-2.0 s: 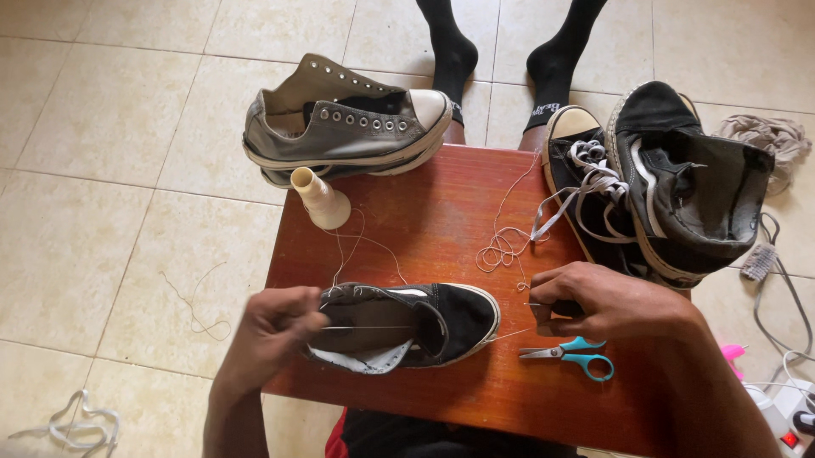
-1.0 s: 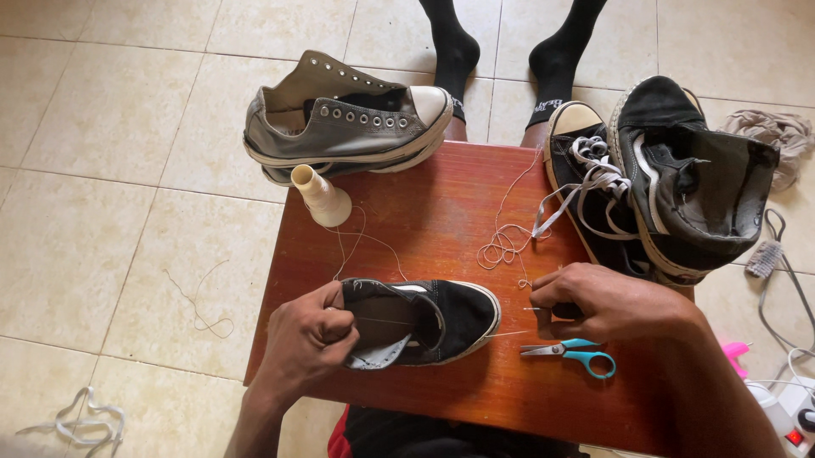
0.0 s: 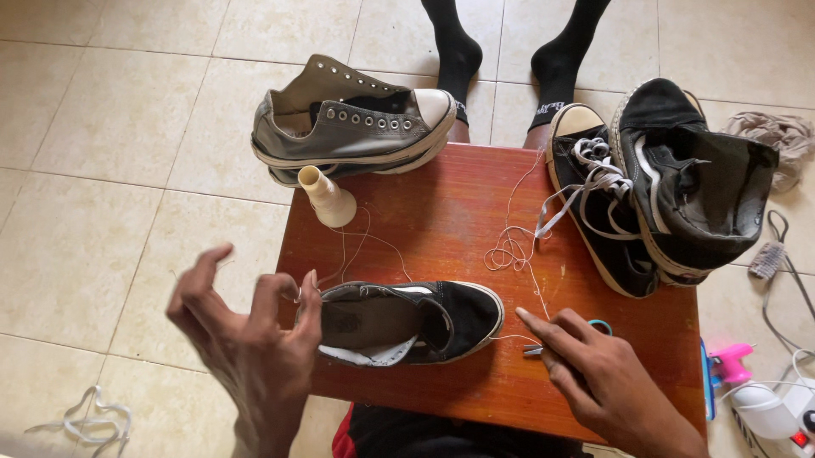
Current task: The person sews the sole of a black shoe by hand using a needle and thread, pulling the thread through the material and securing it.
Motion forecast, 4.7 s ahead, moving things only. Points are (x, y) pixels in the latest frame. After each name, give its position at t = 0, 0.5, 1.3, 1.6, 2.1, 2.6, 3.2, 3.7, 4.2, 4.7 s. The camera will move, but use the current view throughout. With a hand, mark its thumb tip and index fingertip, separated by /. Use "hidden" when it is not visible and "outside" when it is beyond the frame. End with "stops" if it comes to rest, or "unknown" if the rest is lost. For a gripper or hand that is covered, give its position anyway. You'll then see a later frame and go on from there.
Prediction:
black-handled sewing awl: (569, 365) (537, 371) (510, 343) (501, 338) (503, 344) (509, 342) (512, 377) stops
left hand: (316, 272)/(299, 299) (431, 328)/(423, 337) (450, 318)/(444, 330) (452, 319)/(452, 323) (451, 314)/(451, 327) (441, 322)/(441, 332) (384, 329)/(379, 334) (399, 352)/(385, 343) (343, 328)/(363, 326) (398, 366)/(398, 368)
right hand: (544, 356)/(517, 311) (512, 364)/(506, 347) (495, 346)/(504, 336) (485, 341)/(498, 332) (480, 340)/(496, 336) (489, 343)/(496, 339) (496, 363)/(498, 367) stops

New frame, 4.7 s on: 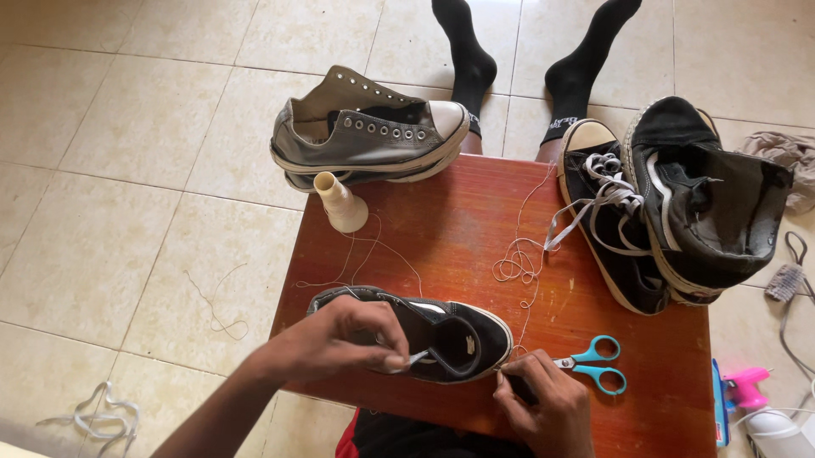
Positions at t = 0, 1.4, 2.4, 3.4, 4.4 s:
black-handled sewing awl: (521, 387) (510, 376) (518, 377) (516, 376) (545, 372)
left hand: (406, 367)/(406, 369) (434, 349)/(442, 356) (419, 347)/(416, 357) (435, 350)/(418, 360) (428, 334)/(419, 339)
right hand: (502, 373)/(506, 378) (489, 368)/(496, 370) (498, 365)/(508, 370) (499, 370)/(515, 369) (513, 353)/(557, 374)

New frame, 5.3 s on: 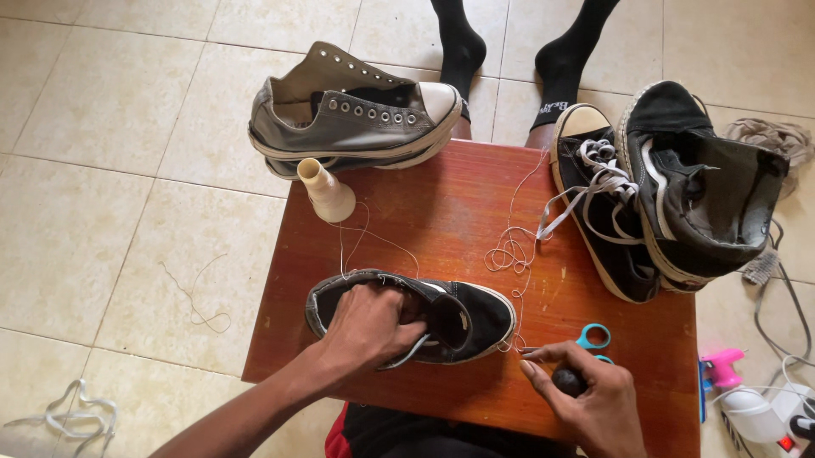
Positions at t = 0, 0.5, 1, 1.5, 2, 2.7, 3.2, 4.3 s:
black-handled sewing awl: (567, 378) (548, 373) (599, 389) (593, 378) (589, 356) (546, 346) (536, 339) (553, 362)
left hand: (422, 322)/(391, 330) (418, 323)/(386, 335) (402, 326)/(382, 329) (403, 325)/(385, 329) (394, 313)/(381, 326) (377, 289)/(361, 295) (378, 278)/(364, 284) (359, 287)/(364, 301)
right hand: (524, 369)/(532, 367) (513, 360)/(517, 355) (573, 382)/(579, 402) (566, 376)/(542, 357) (554, 344)/(562, 347) (524, 341)/(519, 330) (506, 345)/(518, 332) (527, 366)/(541, 364)

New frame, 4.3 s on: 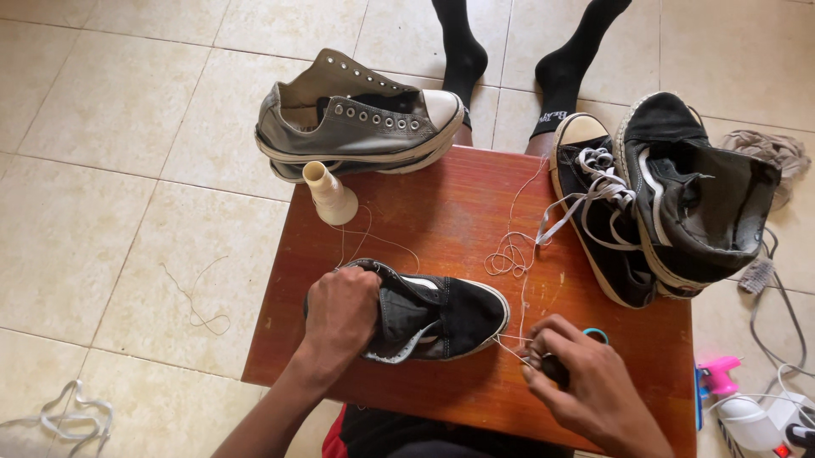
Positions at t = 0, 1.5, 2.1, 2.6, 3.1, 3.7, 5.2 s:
black-handled sewing awl: (553, 366) (691, 277) (717, 220) (751, 146) (755, 170) (631, 293) (665, 224)
white sewing thread: (512, 260) (532, 311) (582, 255) (543, 249) (564, 241) (558, 222) (524, 172)
left hand: (361, 290)/(365, 304) (453, 299)/(392, 311) (456, 298)/(394, 310) (444, 310)/(396, 306) (585, 259)/(593, 235) (531, 175)/(547, 168) (496, 160)/(494, 160)
right hand: (527, 370)/(540, 368) (627, 302)/(612, 270) outside (647, 145)/(649, 119) (660, 166)/(647, 135) (571, 293)/(565, 297) (595, 215)/(598, 229)

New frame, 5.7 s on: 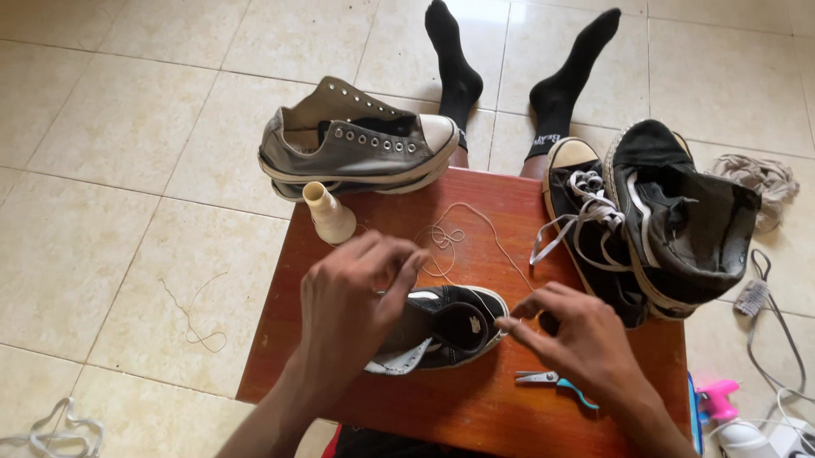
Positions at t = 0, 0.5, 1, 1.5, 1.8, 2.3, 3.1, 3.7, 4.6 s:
black-handled sewing awl: (550, 321) (564, 337) (575, 360) (588, 364) (587, 360) (586, 363) (585, 367) (575, 372) (540, 370)
white sewing thread: (469, 235) (461, 246) (464, 254) (470, 257) (470, 255) (469, 256) (469, 255) (486, 265) (483, 267)
left hand: (426, 255)/(417, 259) (396, 323)/(382, 328) (408, 308)/(405, 325) (401, 321)/(402, 321) (393, 320)/(381, 319) (380, 312)/(378, 318) (410, 337)/(398, 339) (391, 312)/(377, 305) (448, 325)/(449, 332)
right hand: (499, 322)/(516, 318) (518, 337)/(532, 343) (536, 345)/(543, 353) (564, 342)/(571, 354) (558, 338)/(557, 354) (556, 336)/(553, 355) (557, 342)/(555, 360) (563, 353)/(546, 319) (517, 362)/(513, 349)

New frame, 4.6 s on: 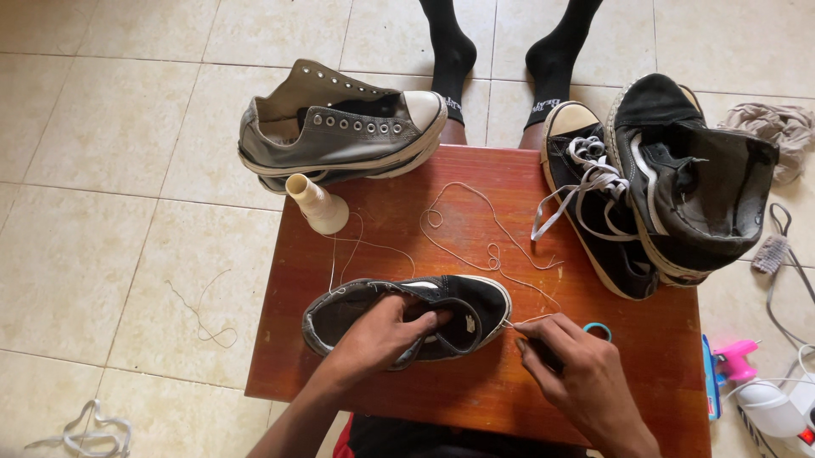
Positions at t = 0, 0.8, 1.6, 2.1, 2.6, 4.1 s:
black-handled sewing awl: (545, 352) (521, 322) (513, 321) (526, 362) stops
left hand: (446, 313)/(448, 319) (452, 316)/(459, 310) (458, 311)/(462, 312) (396, 306)/(380, 309) (415, 303)/(408, 310) (417, 325)/(422, 325)
right hand: (520, 345)/(516, 333) (501, 331)/(511, 321) (493, 328)/(502, 316) (509, 356)/(515, 357) stops

